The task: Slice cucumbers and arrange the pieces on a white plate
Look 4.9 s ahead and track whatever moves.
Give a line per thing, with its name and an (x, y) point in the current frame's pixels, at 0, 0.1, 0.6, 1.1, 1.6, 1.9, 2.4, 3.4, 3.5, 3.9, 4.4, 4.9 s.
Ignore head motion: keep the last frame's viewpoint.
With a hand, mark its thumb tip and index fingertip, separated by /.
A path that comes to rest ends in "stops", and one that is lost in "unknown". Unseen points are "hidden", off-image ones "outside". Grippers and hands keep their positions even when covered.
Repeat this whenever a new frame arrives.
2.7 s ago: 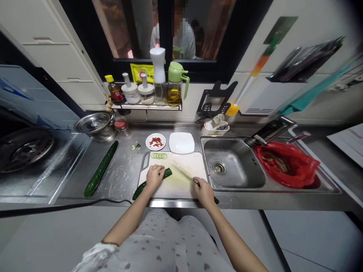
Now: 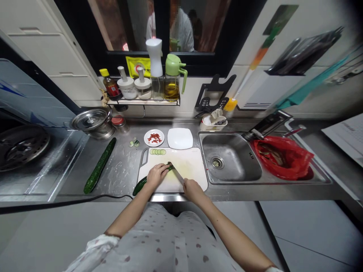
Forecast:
right hand: (186, 184)/(184, 186) (186, 184)/(183, 185) (185, 184)/(183, 185) (184, 183)/(181, 183) (183, 181)/(181, 181) (185, 183)/(182, 183) (184, 183)/(181, 182) (183, 182)/(180, 182) (183, 182)/(180, 182) (182, 181)/(179, 181) (186, 188)/(183, 187) (181, 180)/(178, 180)

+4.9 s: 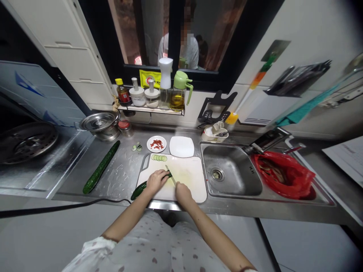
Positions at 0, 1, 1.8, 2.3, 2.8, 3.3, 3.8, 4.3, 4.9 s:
kitchen knife with black handle: (175, 184) (182, 193) (189, 190) (189, 188) (192, 189) (194, 187) (195, 187) (194, 187) (186, 184)
thin round cucumber slice: hidden hidden (174, 175) (173, 175) (175, 173) (166, 160) stops
left hand: (167, 176)/(170, 173) (167, 176)/(169, 173) (166, 175)/(168, 171) (169, 172)/(171, 169) (172, 171)/(174, 171) (163, 160)/(164, 159) (163, 157)/(166, 157) (162, 158)/(163, 156) (166, 173)/(167, 172)
right hand: (180, 188)/(177, 187) (186, 199)/(183, 198) (190, 196)/(190, 191) (190, 194)/(190, 186) (193, 195)/(193, 187) (197, 195)/(197, 188) (197, 194)/(198, 188) (197, 194)/(196, 190) (188, 187)/(188, 188)

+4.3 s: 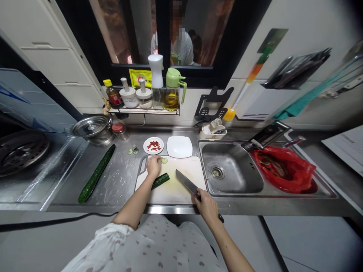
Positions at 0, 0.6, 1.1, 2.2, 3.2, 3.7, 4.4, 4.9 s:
kitchen knife with black handle: (193, 189) (185, 186) (179, 187) (179, 188) stops
left hand: (159, 160)/(161, 158) (164, 176)/(166, 174) (165, 178)/(168, 175) stops
right hand: (197, 196)/(196, 191) (187, 190)/(187, 191) (183, 191)/(181, 191) (183, 193)/(181, 192) (183, 193)/(180, 193) (183, 195)/(181, 194) (181, 193)/(178, 192) (183, 196)/(180, 195)

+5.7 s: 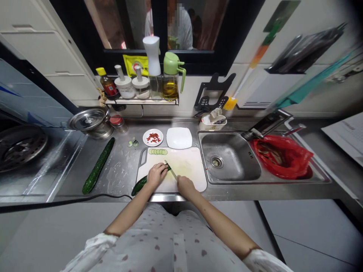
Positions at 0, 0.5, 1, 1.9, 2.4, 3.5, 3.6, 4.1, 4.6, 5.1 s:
kitchen knife with black handle: (176, 177) (174, 176) (177, 179) (176, 178) (185, 181) (188, 180) (188, 180) (194, 182) stops
thin round cucumber slice: hidden hidden hidden hidden (173, 169) (174, 164) (174, 163) (166, 156) (166, 154) (167, 153)
left hand: (167, 170)/(168, 167) (166, 170)/(169, 167) (166, 170)/(169, 167) (166, 170)/(168, 167) (166, 169)/(167, 164) (170, 163)/(170, 156) (170, 162)/(170, 155) (163, 156)/(162, 151) (162, 151)/(164, 147) (165, 155)/(165, 152)
right hand: (181, 182)/(178, 181) (179, 181)/(176, 180) (182, 185)/(179, 184) (181, 184)/(178, 182) (189, 187)/(189, 185) (191, 187)/(190, 177) (192, 188)/(191, 178) (196, 190)/(195, 180) stops

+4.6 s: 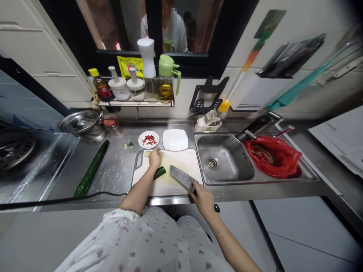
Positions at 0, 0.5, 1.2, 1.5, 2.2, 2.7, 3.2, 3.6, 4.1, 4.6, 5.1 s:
kitchen knife with black handle: (191, 184) (190, 184) (186, 181) (185, 179) (180, 180) (179, 179) (174, 179) stops
left hand: (158, 153)/(160, 149) (161, 157)/(161, 154) (158, 163)/(158, 160) (158, 168)/(159, 166) (160, 170)/(161, 167) (160, 170)/(162, 167) (161, 172)/(164, 168) stops
right hand: (193, 192)/(193, 183) (192, 192)/(192, 183) (190, 185)/(188, 182) (189, 183)/(187, 184) (183, 183)/(183, 184) (181, 182)/(181, 183) (177, 182)/(177, 183) (178, 183)/(177, 184) (178, 184)/(176, 184) (179, 187)/(178, 187) (177, 184)/(175, 185)

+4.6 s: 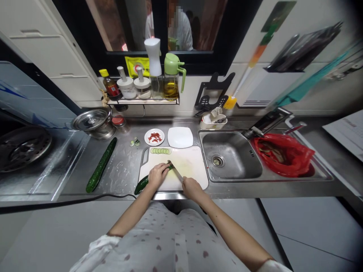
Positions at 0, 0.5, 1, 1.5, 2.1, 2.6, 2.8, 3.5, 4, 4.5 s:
kitchen knife with black handle: (181, 178) (179, 177) (178, 177) (179, 178) (179, 178) (176, 175) (177, 177) (175, 172) stops
right hand: (185, 183)/(183, 183) (182, 180)/(181, 181) (182, 180)/(180, 181) (183, 181)/(181, 182) (183, 182)/(180, 182) (181, 179)/(178, 179) (181, 181)/(179, 181) (178, 176)/(177, 176) stops

